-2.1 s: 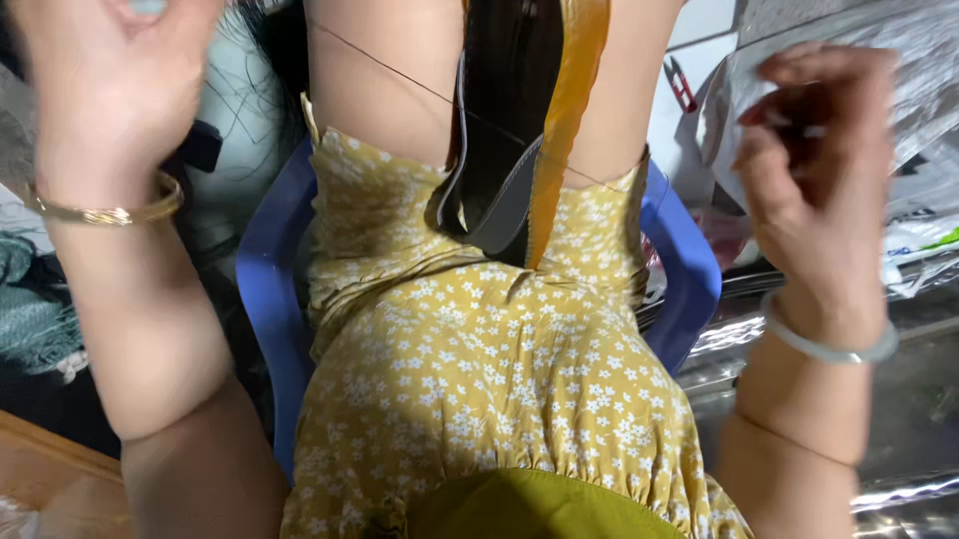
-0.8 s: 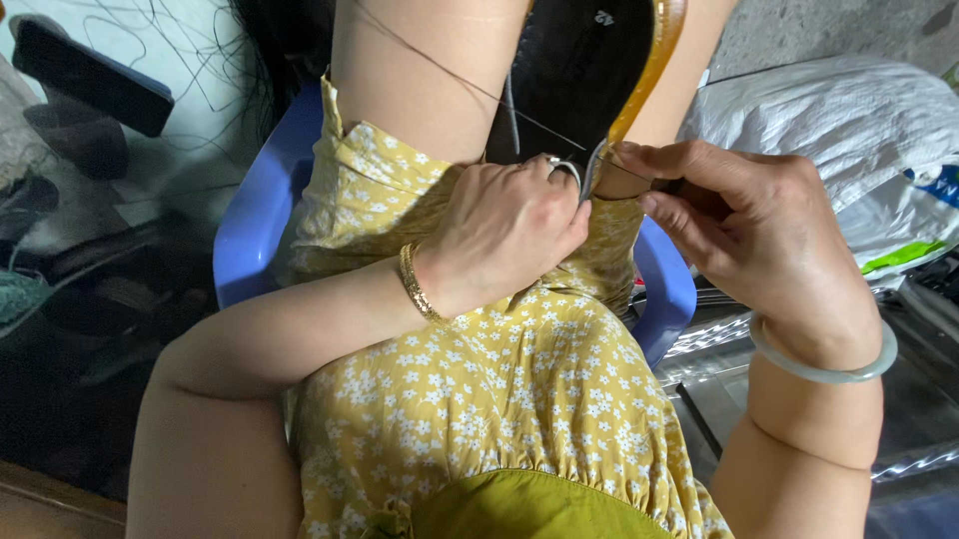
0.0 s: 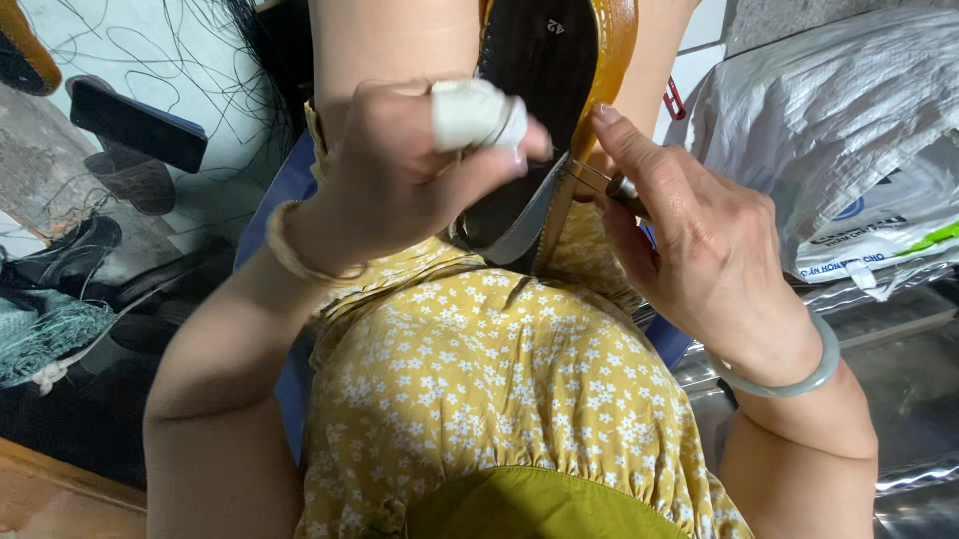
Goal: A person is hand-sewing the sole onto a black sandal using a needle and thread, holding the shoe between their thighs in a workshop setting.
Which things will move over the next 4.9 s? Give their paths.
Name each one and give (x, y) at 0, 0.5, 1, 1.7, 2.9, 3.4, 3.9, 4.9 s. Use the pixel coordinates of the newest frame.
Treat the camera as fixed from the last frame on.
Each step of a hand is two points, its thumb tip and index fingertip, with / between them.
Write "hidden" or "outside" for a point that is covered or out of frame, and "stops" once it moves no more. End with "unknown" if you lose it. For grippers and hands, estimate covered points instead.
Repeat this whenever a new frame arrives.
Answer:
black sandal with amber sole: (547, 120) (558, 124) (554, 115) (543, 127) (519, 118) (538, 104) (545, 103) (538, 111)
wooden-handled sewing awl: (622, 189) (770, 220) (791, 181) (612, 186) (617, 133) (636, 194) (660, 183) (598, 166)
black sewing thread: (551, 162) (619, 173) (599, 180) (516, 154) (593, 54) (508, 102) (508, 102) (507, 127)
left hand: (533, 171)/(512, 166) (550, 156)/(542, 145) (534, 156)/(506, 133) (491, 122)/(457, 101) outside/(393, 19) (543, 194)/(478, 203) (556, 187)/(504, 194) (490, 174)/(508, 119)
right hand: (628, 198)/(608, 130) (728, 222)/(702, 145) (738, 188)/(739, 195) (587, 180)/(592, 181) (583, 99)/(599, 153) (629, 215)/(596, 143) (624, 207)/(591, 138) (591, 183)/(604, 165)

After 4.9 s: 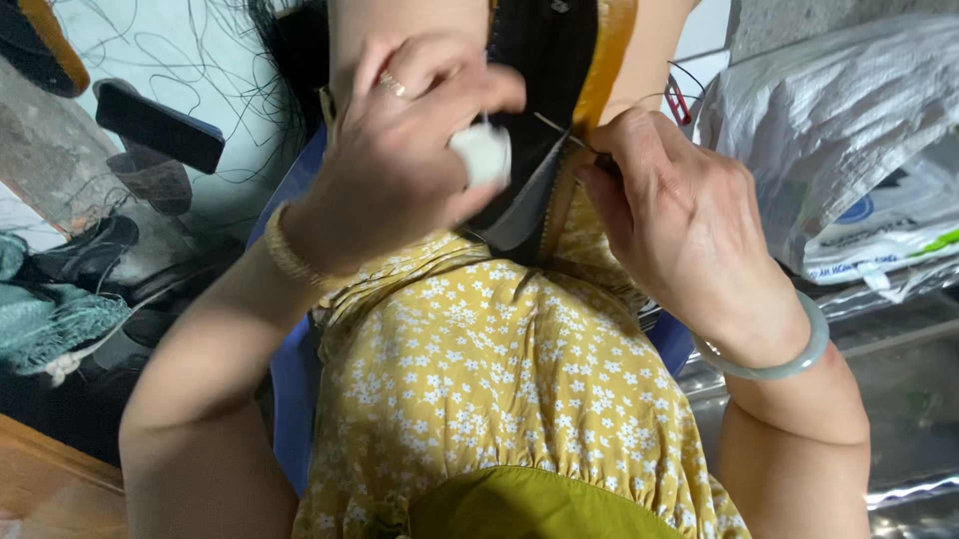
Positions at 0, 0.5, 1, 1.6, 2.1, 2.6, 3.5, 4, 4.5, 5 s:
wooden-handled sewing awl: (607, 159) (631, 172) (709, 236) (719, 185) (719, 195) (656, 179) (705, 164) (638, 188) (640, 190) (633, 170)
black sewing thread: (517, 120) (541, 136) (601, 160) (599, 151) (584, 151) (526, 120) (501, 110) (463, 64) stops
left hand: (500, 166)/(518, 111) (515, 144)/(510, 143) (544, 141)/(543, 118) (550, 132)/(523, 111) (519, 111)/(476, 106) (465, 75)/(425, 119) unknown
right hand: (600, 176)/(613, 158) (637, 190)/(615, 108) (657, 261)/(653, 238) (654, 177)/(659, 163) (662, 186)/(663, 173) (607, 176)/(626, 182) (649, 151)/(682, 156) (629, 204)/(596, 147) (631, 207)/(593, 148) (625, 189)/(590, 140)

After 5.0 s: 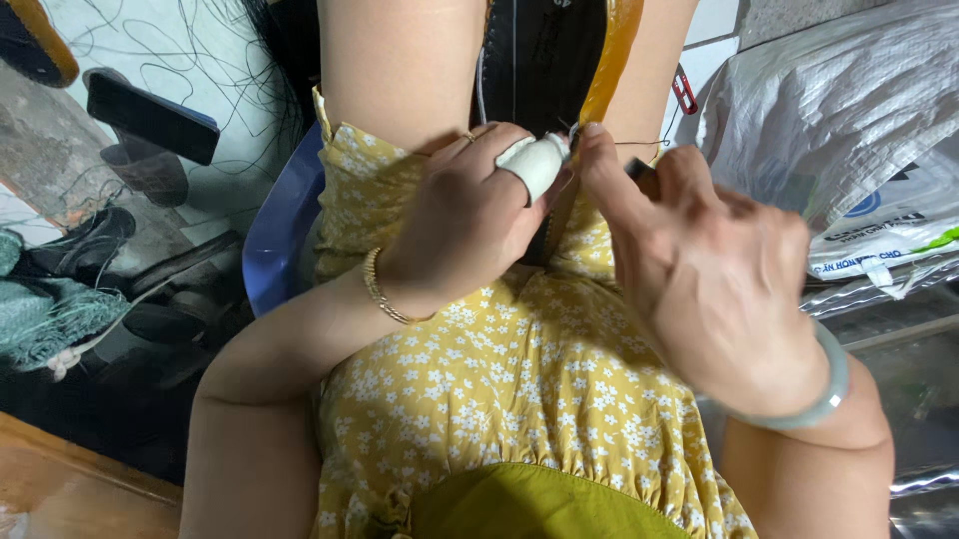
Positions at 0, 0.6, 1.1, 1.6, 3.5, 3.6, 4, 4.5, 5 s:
wooden-handled sewing awl: (638, 174) (615, 176) (616, 176) (612, 265) (816, 135) (821, 142) (667, 193) (698, 177) (646, 175)
black sewing thread: (632, 142) (540, 130) (590, 151) (601, 155) (536, 133) (458, 77) stops
left hand: (554, 188)/(542, 169) (526, 138)/(528, 127) (534, 150)/(545, 112) (546, 134)/(519, 137) unknown
right hand: (630, 193)/(595, 143) (600, 191)/(617, 115) (608, 191)/(610, 119) (654, 261)/(642, 270) (730, 120)/(763, 151) (754, 151)/(791, 130) (651, 211)/(612, 147) (653, 209)/(618, 138) (612, 176)/(597, 151)

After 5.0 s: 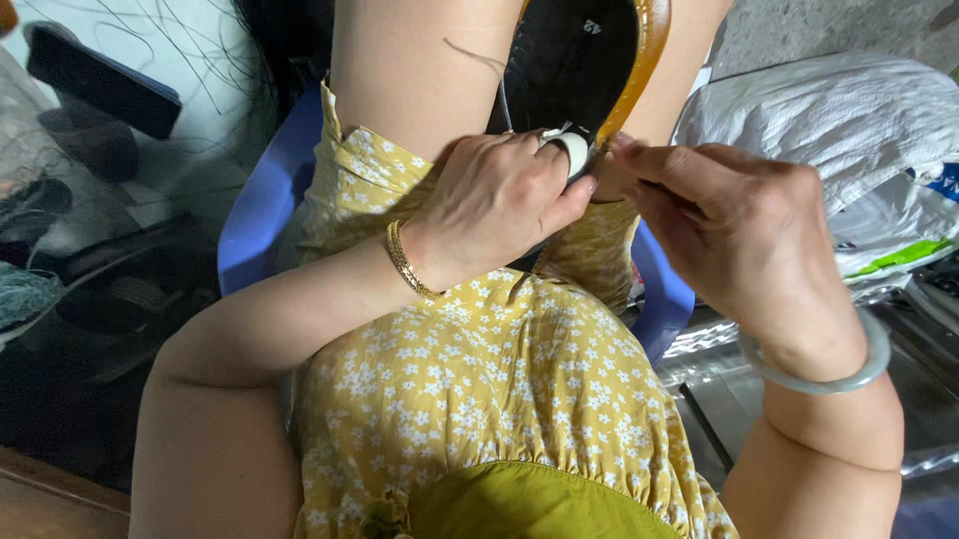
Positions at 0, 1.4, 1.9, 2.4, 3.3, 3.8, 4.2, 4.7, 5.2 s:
black sandal with amber sole: (569, 112) (590, 132) (579, 133) (582, 135) (571, 129) (487, 134) (598, 124) (528, 98) (552, 111)
wooden-handled sewing awl: (667, 187) (834, 282) (783, 213) (669, 217) (655, 106) (531, 47) (781, 158) (623, 176) (646, 160)
black sewing thread: (491, 66) (646, 190) (665, 158) (579, 191) hidden hidden (475, 131) stops
left hand: (592, 189)/(545, 192) (553, 156)/(570, 141) (583, 215)/(561, 169) (564, 215)/(507, 202) (574, 216)/(498, 158) (438, 146)/(412, 151) (536, 235)/(449, 120) (526, 206)/(452, 175) (552, 218)/(482, 185)
right hand: (633, 186)/(622, 160) (845, 302)/(781, 238) (875, 138)/(843, 171) (617, 205)/(629, 212) (577, 102)/(631, 111) (432, 75)/(504, 80) (726, 187)/(737, 129) (616, 190)/(573, 144) (646, 173)/(612, 90)

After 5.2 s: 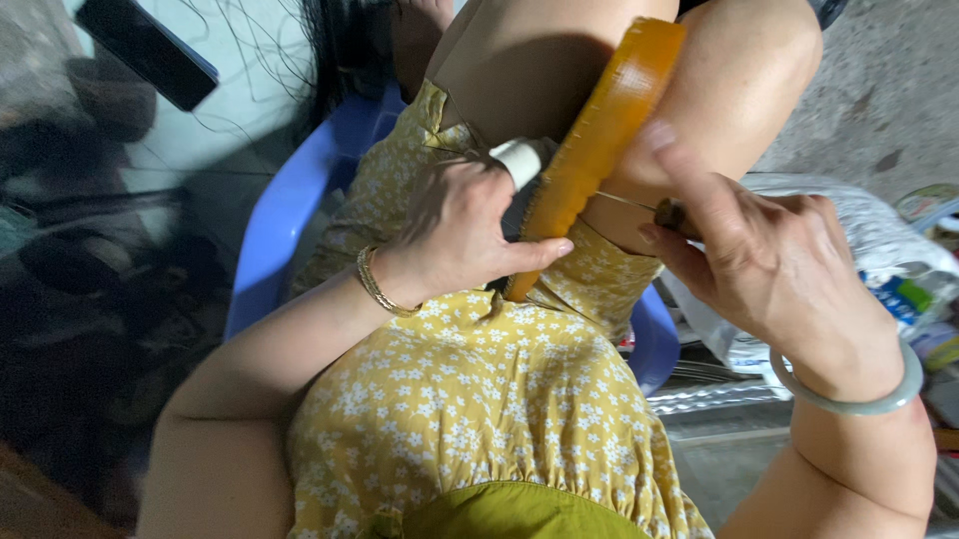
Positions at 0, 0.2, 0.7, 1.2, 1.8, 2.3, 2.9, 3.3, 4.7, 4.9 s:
black sandal with amber sole: (592, 157) (601, 162) (603, 157) (614, 155) (596, 156) (580, 172) (560, 163) (551, 149) (571, 238) (575, 229)
wooden-handled sewing awl: (670, 216) (675, 205) (647, 202) (643, 194) (617, 198) (609, 204) (813, 227) (659, 209) (703, 147) (703, 149)
black sewing thread: (514, 161) (514, 161) (514, 161) (514, 161) (541, 186) (533, 185) (491, 183) hidden hidden hidden
left hand: (571, 253)/(511, 212) (584, 252)/(514, 233) (592, 254)/(531, 236) (599, 251)/(546, 223) (535, 279)/(553, 223) (517, 218)/(512, 210) (568, 226)/(529, 159) (535, 189)/(493, 114) (621, 170)/(596, 160) (606, 158)/(580, 157)
right hand: (664, 227)/(654, 149) (667, 214)/(657, 150) (624, 207)/(658, 141) (625, 217)/(675, 148) (603, 210)/(653, 162) (594, 207)/(640, 157) (762, 219)/(771, 154) (640, 230)/(639, 165) (628, 132)/(658, 89) (630, 134)/(664, 86)

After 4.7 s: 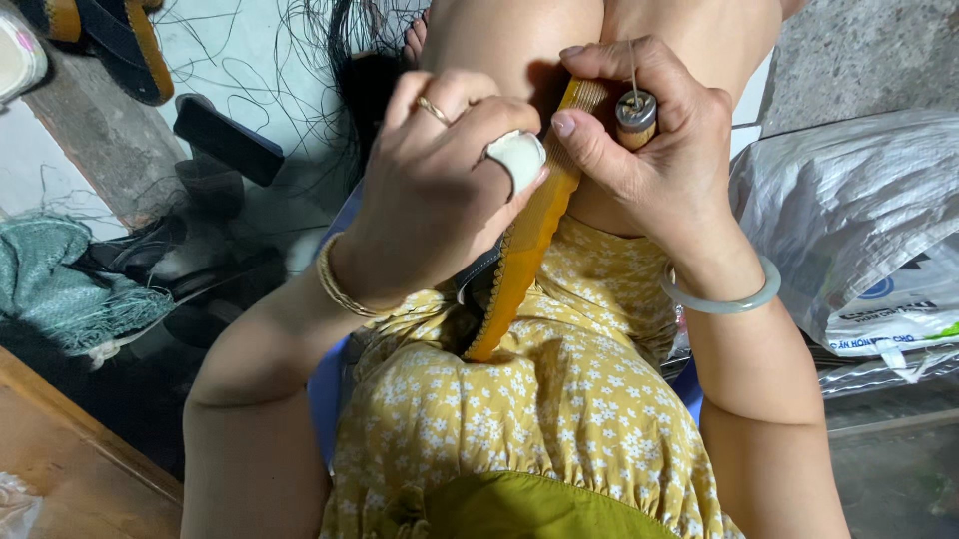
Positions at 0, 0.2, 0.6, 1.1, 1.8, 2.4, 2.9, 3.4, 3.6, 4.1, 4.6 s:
black sandal with amber sole: (527, 225) (527, 215) (528, 219) (537, 194) (546, 196) (542, 186) (530, 187) (548, 191) (551, 198) (543, 192) (536, 204)
wooden-handled sewing awl: (635, 114) (634, 116) (618, 121) (639, 223) (653, 211) (654, 211) (610, 201) (620, 193) (623, 199) (627, 187) (602, 188)
black sewing thread: hidden hidden hidden (494, 113) (494, 113) (494, 113) (494, 113) (494, 113) (494, 113) (494, 113) (510, 172)
left hand: (551, 154)/(523, 150) (533, 146)/(512, 150) unknown
right hand: (557, 118)/(579, 72) (559, 119)/(580, 69) (552, 129)/(578, 59) (633, 238)/(595, 194) (627, 234)/(594, 196) (626, 221)/(594, 187) (589, 217)/(596, 193) (600, 228)/(638, 147) (611, 220)/(621, 150) (614, 205)/(620, 141) (587, 209)/(625, 142)

